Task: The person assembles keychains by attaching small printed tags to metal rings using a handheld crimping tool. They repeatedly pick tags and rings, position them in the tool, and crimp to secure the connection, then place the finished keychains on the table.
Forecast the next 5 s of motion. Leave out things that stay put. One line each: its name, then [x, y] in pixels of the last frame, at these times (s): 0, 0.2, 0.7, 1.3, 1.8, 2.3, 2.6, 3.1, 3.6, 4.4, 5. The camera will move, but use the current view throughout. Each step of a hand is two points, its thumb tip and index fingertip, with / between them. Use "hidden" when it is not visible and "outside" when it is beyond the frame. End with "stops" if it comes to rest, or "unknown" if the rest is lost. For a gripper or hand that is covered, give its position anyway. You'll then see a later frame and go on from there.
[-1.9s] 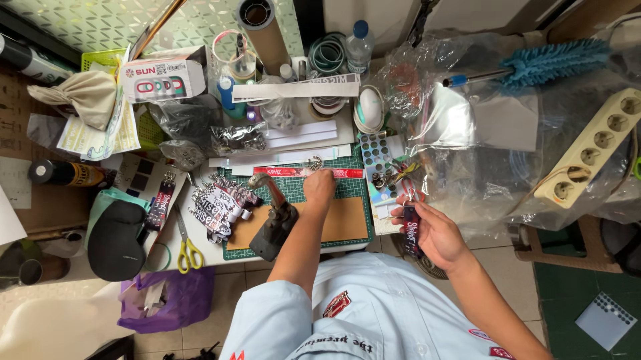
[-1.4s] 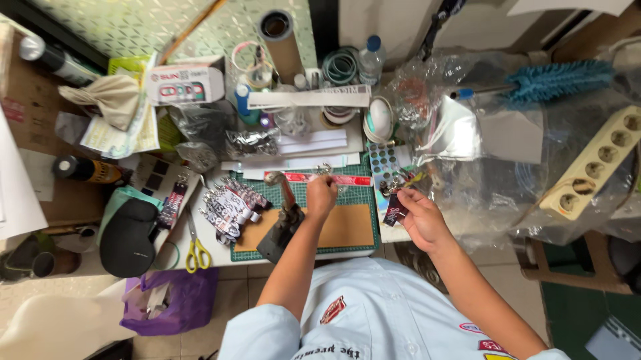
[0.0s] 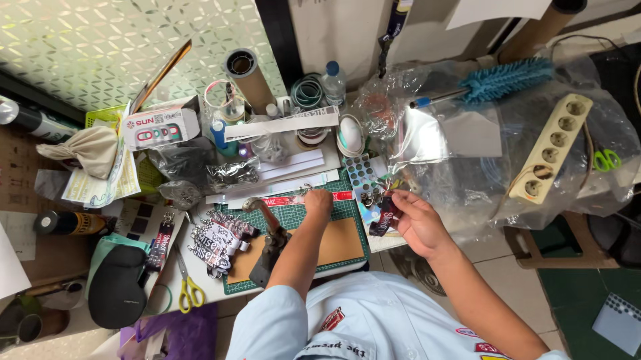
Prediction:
dark printed keychain strap with metal clasp: [386, 213] [389, 214] [369, 212] [357, 217] [362, 219] [360, 223] [369, 212] [385, 269] [370, 228] [389, 221] [373, 270]
left hand: [328, 197]/[327, 200] [325, 200]/[324, 202] [334, 212]/[332, 208] [352, 218]/[353, 210] [354, 217]/[353, 212] [351, 219]/[345, 216] [361, 219]/[350, 203] [376, 278]/[384, 271] [363, 224]/[360, 204] [264, 239]/[260, 224] [308, 193]/[312, 193]
right hand: [400, 198]/[391, 194] [403, 198]/[394, 194] [376, 208]/[373, 199] [365, 217]/[364, 205] [364, 219]/[362, 210] [361, 225]/[361, 217] [371, 225]/[372, 211] [392, 277]/[394, 274] [379, 221]/[376, 210] [395, 221]/[390, 212] [391, 273]/[387, 262]

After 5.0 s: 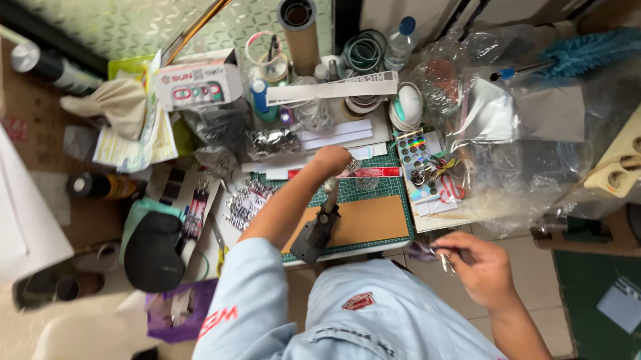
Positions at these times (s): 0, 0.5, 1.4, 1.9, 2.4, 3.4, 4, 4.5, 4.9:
dark printed keychain strap with metal clasp: [426, 251] [435, 279] [394, 266] [430, 278] [443, 283] [370, 217] [332, 187] [326, 215] [324, 220]
left hand: [343, 163]/[346, 163] [358, 170]/[356, 171] [378, 258]/[383, 255] [417, 280]/[425, 275] [419, 282]/[441, 281] [365, 227]/[364, 218] [320, 185]/[331, 180] [318, 207]/[322, 200] [312, 209]/[317, 200]
right hand: [445, 256]/[442, 244] [455, 286]/[456, 270] [406, 264]/[407, 266] [439, 279]/[443, 282] [446, 268]/[450, 274] [377, 222]/[370, 206] [333, 186]/[335, 179] [320, 210]/[321, 209] [323, 217]/[324, 209]

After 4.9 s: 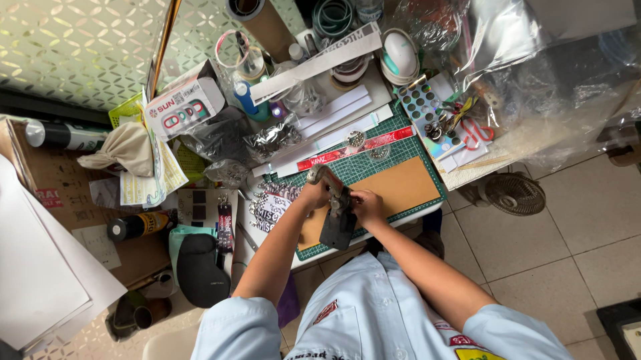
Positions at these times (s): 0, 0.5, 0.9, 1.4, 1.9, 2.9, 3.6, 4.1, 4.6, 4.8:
dark printed keychain strap with metal clasp: [351, 200] [347, 198] [348, 200] [346, 200] [345, 199] [351, 200] [357, 194] [391, 177] [433, 195] [437, 244]
black metal hand press with lever: [339, 214] [341, 216] [369, 227] [356, 217] [340, 215] [339, 218] [340, 209] [343, 214] [336, 210] [336, 210]
left hand: [335, 191]/[338, 181] [320, 176]/[323, 160] [325, 193]/[304, 184] [313, 235]/[318, 204] [311, 247]/[314, 216] [331, 251]/[322, 257] [326, 235]/[319, 220] [342, 152]/[338, 145] [437, 197]/[435, 181] [429, 201]/[444, 190]
right hand: [348, 197]/[347, 189] [344, 204]/[343, 195] [341, 203]/[339, 194] [338, 205]/[336, 195] [337, 205]/[338, 194] [350, 207]/[347, 199] [347, 195]/[348, 192] [393, 173]/[389, 166] [456, 186]/[444, 171] [446, 180]/[439, 179]

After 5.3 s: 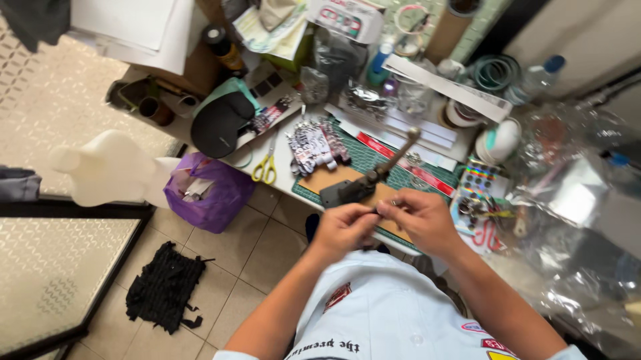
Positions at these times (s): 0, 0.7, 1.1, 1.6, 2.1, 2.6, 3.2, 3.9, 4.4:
dark printed keychain strap with metal clasp: [379, 213] [270, 123] [271, 123] [278, 120] stops
dark printed keychain strap with metal clasp: hidden hidden hidden hidden [326, 132] [393, 245] [470, 266] [476, 266] [470, 268]
left hand: [372, 218]/[378, 217] [264, 138]/[266, 136] [267, 128]/[264, 126] [329, 144]/[332, 139] [334, 131]/[334, 129] [381, 239]/[399, 220] [422, 183]/[419, 184] [426, 187]/[417, 191] [420, 189]/[416, 192]
right hand: [385, 206]/[385, 209] [294, 99]/[297, 101] [304, 141]/[308, 136] [392, 252]/[395, 248] [405, 258]/[406, 255] [390, 250]/[390, 237] [488, 261]/[479, 253] [494, 263]/[493, 250] [485, 266]/[485, 255]

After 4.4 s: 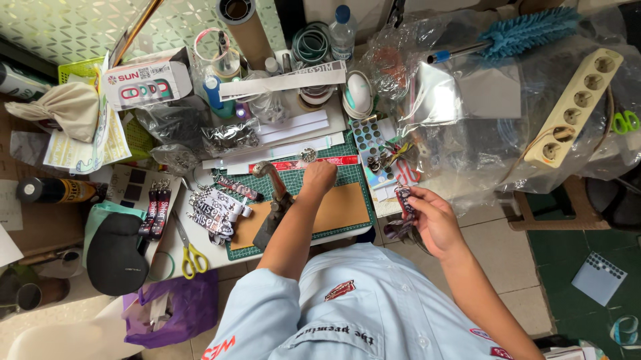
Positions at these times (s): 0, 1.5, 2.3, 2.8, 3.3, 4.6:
dark printed keychain strap with metal clasp: [406, 210] [361, 192] [367, 204] [355, 249] [377, 228] [386, 250]
left hand: [331, 169]/[330, 173] [352, 187]/[354, 184] [357, 222]/[350, 217] [352, 253]/[352, 251] [294, 242]/[291, 240] [322, 168]/[316, 170]
right hand: [414, 200]/[409, 191] [365, 187]/[361, 181] [372, 219]/[374, 213] [366, 256]/[365, 256] [392, 232]/[385, 223] [396, 254]/[396, 245]

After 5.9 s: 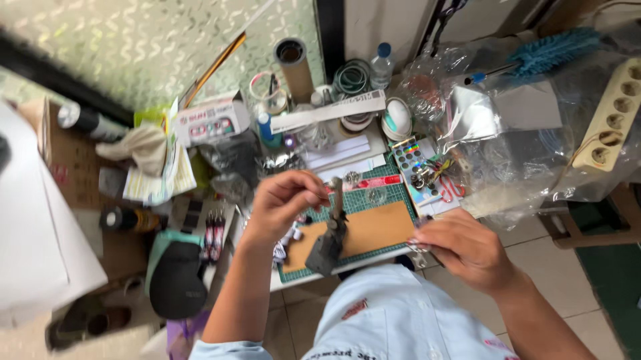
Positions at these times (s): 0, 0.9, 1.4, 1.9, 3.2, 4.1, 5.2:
dark printed keychain strap with metal clasp: [422, 234] [471, 254] [481, 277] [462, 250] [349, 193] [338, 235] [335, 234]
left hand: [313, 193]/[313, 192] [455, 258]/[461, 254] [464, 287]/[462, 281] [444, 265]/[445, 251] [343, 182]/[340, 179] [332, 229]/[339, 224] [319, 233]/[320, 225]
right hand: [426, 244]/[423, 235] [482, 267]/[483, 259] [507, 297]/[493, 288] [484, 271]/[480, 267] [340, 178]/[340, 177] [334, 230]/[333, 229] [333, 228]/[333, 230]

